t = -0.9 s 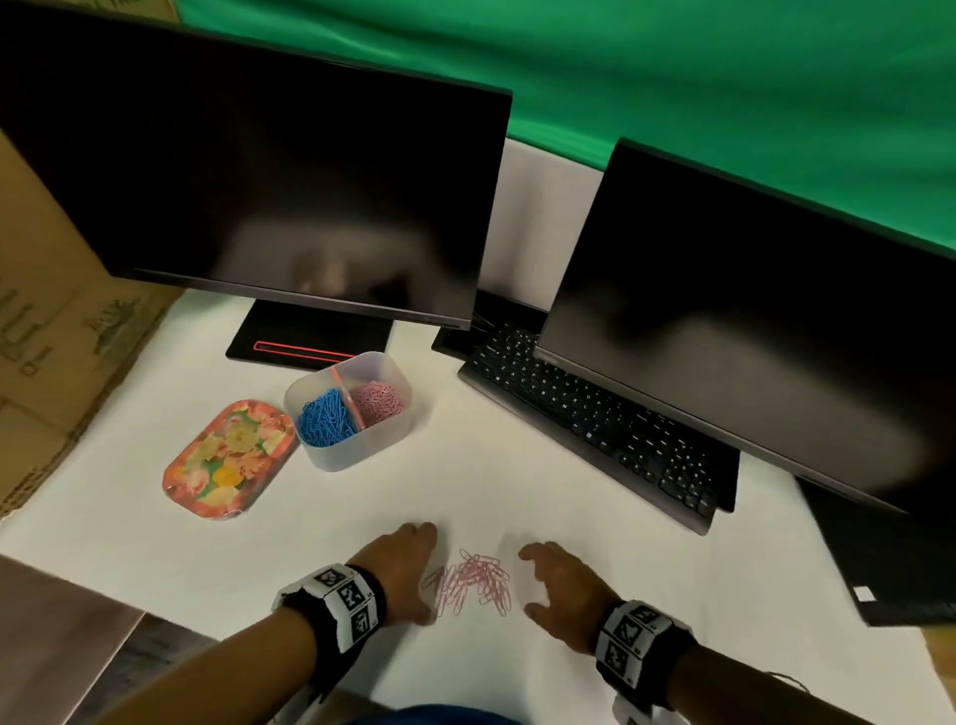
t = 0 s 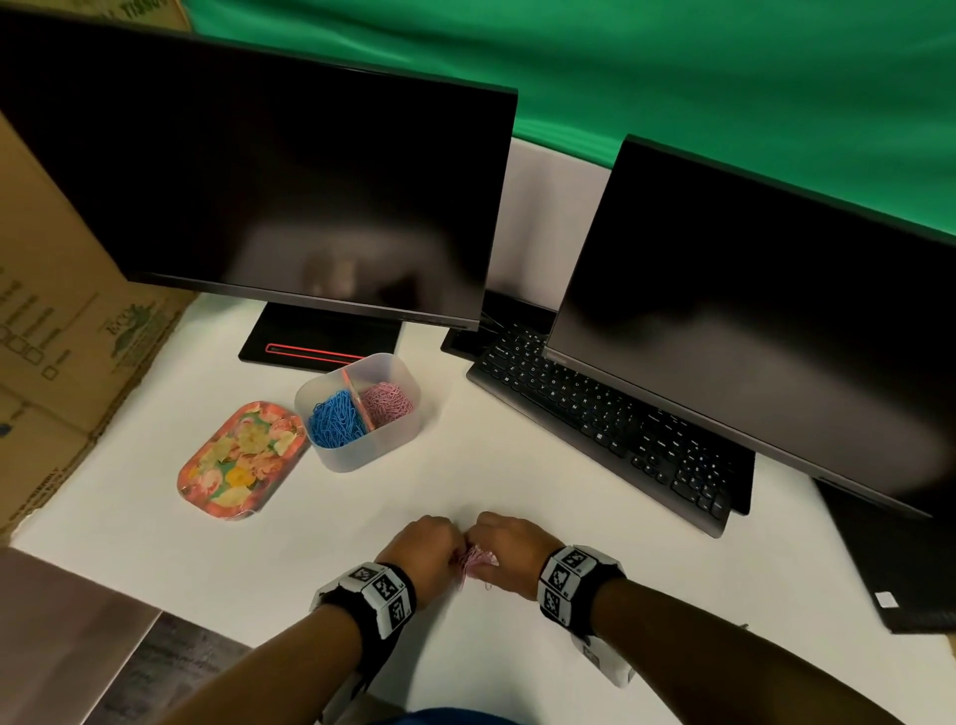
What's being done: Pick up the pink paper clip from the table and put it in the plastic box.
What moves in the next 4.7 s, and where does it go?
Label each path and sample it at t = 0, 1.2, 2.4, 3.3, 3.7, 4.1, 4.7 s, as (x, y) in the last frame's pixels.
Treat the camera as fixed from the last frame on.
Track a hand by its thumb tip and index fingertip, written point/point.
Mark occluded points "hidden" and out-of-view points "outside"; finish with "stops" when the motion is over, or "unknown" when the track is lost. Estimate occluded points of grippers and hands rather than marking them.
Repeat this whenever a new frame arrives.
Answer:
bunch of pink paper clips: (478, 561) (464, 545) (470, 550) (479, 544) (468, 539) (468, 540) (381, 387)
left hand: (455, 555)/(455, 565) (447, 552)/(444, 530) (434, 548)/(443, 552) (469, 537)/(469, 541) (461, 529)/(462, 533) (449, 532)/(452, 526) (456, 544)/(467, 526)
right hand: (471, 566)/(466, 546) (465, 511)/(466, 508) (506, 560)/(485, 527) (473, 544)/(470, 534) (469, 531)/(473, 530) (471, 534)/(479, 539) (395, 385)/(396, 393)

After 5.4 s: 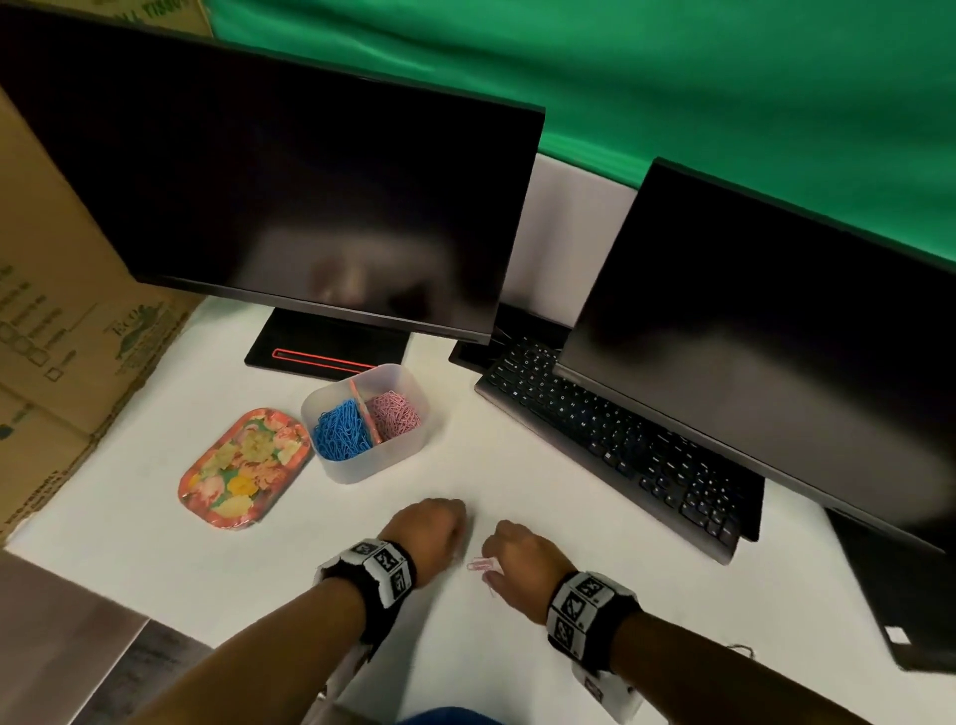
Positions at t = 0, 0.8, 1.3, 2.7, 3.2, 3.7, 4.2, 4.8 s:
small bunch of pink paper clips: (484, 565) hidden hidden hidden (526, 513) (531, 519) (430, 401) hidden
pink paper clip: hidden (411, 501) (402, 483) (438, 504) hidden hidden hidden hidden
left hand: (452, 532)/(459, 535) (446, 546)/(439, 551) (418, 518)/(434, 510) (423, 510)/(446, 506) (481, 549)/(476, 551) (486, 567)/(487, 570) (392, 398)/(403, 389) (328, 394)/(334, 378)
right hand: (486, 566)/(486, 548) (480, 561)/(466, 544) (518, 514)/(502, 505) (505, 510)/(502, 515) (510, 485)/(515, 503) (512, 489)/(512, 510) (420, 392)/(417, 392) (422, 387)/(408, 394)

